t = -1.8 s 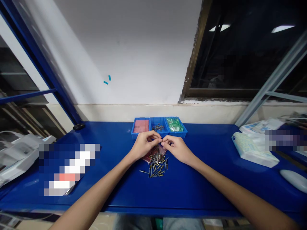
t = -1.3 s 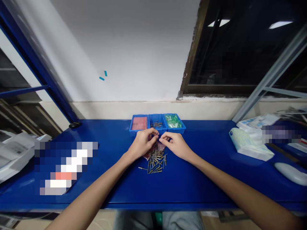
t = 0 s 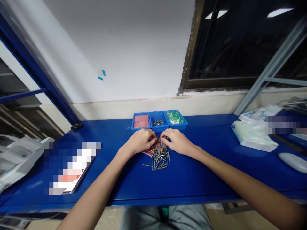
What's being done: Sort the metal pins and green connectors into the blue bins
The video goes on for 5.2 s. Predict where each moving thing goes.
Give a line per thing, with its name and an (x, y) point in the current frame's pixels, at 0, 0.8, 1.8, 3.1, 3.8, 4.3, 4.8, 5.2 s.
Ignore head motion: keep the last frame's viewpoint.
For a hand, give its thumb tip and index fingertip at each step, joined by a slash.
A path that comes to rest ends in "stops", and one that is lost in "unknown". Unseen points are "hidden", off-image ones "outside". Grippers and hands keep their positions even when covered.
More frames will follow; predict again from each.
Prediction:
left hand: (155, 139)/(156, 140) (159, 136)/(158, 137) (158, 132)/(160, 132) (160, 130)/(160, 127) (159, 132)/(159, 130) (160, 130)/(158, 131) (147, 124)/(150, 122) (153, 137)/(155, 139)
right hand: (163, 138)/(163, 142) (162, 135)/(160, 137) (163, 134)/(162, 137) (161, 132)/(161, 134) (162, 132)/(161, 133) (162, 130)/(160, 132) (166, 120)/(163, 120) (161, 139)/(160, 140)

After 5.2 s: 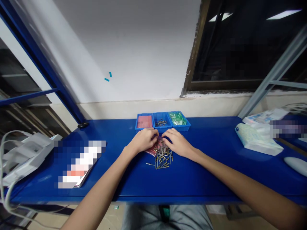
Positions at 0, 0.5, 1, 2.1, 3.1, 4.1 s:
left hand: (156, 137)/(158, 138) (153, 138)/(157, 140) (153, 137)/(155, 141) (161, 130)/(160, 130) (162, 132)/(164, 131) (162, 133)/(164, 133)
right hand: (164, 139)/(162, 140) (165, 138)/(162, 140) (165, 138)/(162, 140) (163, 137)/(163, 142) (163, 134)/(162, 136) (165, 133)/(163, 135)

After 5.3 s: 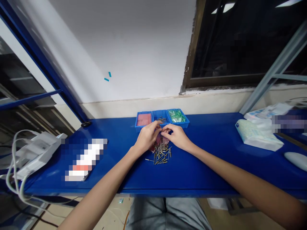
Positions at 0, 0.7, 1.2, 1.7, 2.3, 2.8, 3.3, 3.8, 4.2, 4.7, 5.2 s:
left hand: (160, 129)/(163, 125) (156, 126)/(157, 118) (154, 132)/(157, 131) (152, 135)/(159, 137) (152, 134)/(155, 137) (152, 133)/(154, 137) (162, 127)/(161, 128) (164, 126)/(162, 129) (161, 130)/(165, 127) (163, 131)/(164, 130) (165, 131)/(168, 128)
right hand: (162, 132)/(162, 132) (163, 114)/(161, 115) (167, 134)/(166, 136) (164, 138)/(161, 140) (163, 139)/(160, 140) (163, 137)/(160, 137) (163, 134)/(161, 138) (164, 131)/(162, 133) (164, 130)/(166, 135) (165, 130)/(166, 136) (167, 131)/(165, 131)

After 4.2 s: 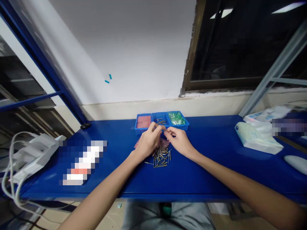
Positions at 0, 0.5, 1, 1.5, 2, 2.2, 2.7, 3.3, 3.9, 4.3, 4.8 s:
left hand: (162, 133)/(166, 130) (164, 134)/(165, 133) (166, 134)/(169, 131) (164, 135)/(166, 133) (162, 134)/(165, 129) (162, 134)/(165, 129) (150, 127)/(153, 124) (152, 141)/(157, 142) (152, 141)/(153, 142) (153, 134)/(155, 136) (159, 135)/(161, 135)
right hand: (165, 133)/(167, 138) (166, 133)/(167, 139) (168, 134)/(166, 134) (165, 135)/(166, 138) (166, 135)/(165, 136) (165, 135)/(165, 138) (167, 125)/(166, 124) (166, 140)/(163, 141) (167, 138)/(165, 140) (167, 137)/(164, 137) (168, 136)/(167, 141)

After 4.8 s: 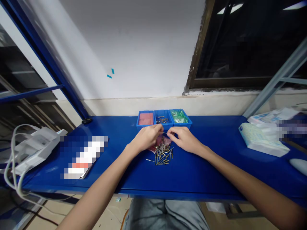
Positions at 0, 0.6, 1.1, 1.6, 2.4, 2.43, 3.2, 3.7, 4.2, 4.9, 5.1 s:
small metal pin: (164, 132) (165, 132) (165, 130) (168, 128) (164, 123) (164, 123) hidden hidden hidden hidden hidden
left hand: (160, 132)/(162, 132) (163, 132)/(164, 133) (164, 127)/(167, 125) (165, 129)/(169, 127) (163, 128)/(167, 123) (162, 127)/(166, 123) (149, 120)/(154, 116) (157, 141)/(153, 140) (162, 139)/(159, 140) (161, 138)/(162, 137) (160, 136)/(160, 137)
right hand: (169, 134)/(168, 139) (169, 135)/(166, 137) (167, 133)/(166, 136) (168, 130)/(168, 135) (169, 130)/(167, 134) (169, 130)/(168, 133) (171, 119)/(168, 115) (167, 137)/(162, 137) (166, 138)/(163, 140) stops

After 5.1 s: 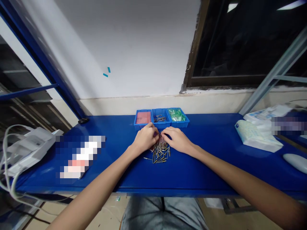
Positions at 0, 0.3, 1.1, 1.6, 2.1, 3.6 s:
left hand: (157, 134)/(158, 135) (157, 132)/(157, 131) (160, 131)/(161, 129) stops
right hand: (163, 134)/(162, 137) (164, 131)/(160, 130) (165, 130)/(162, 131) (164, 131)/(164, 134) (164, 130)/(163, 132) (164, 128)/(162, 130)

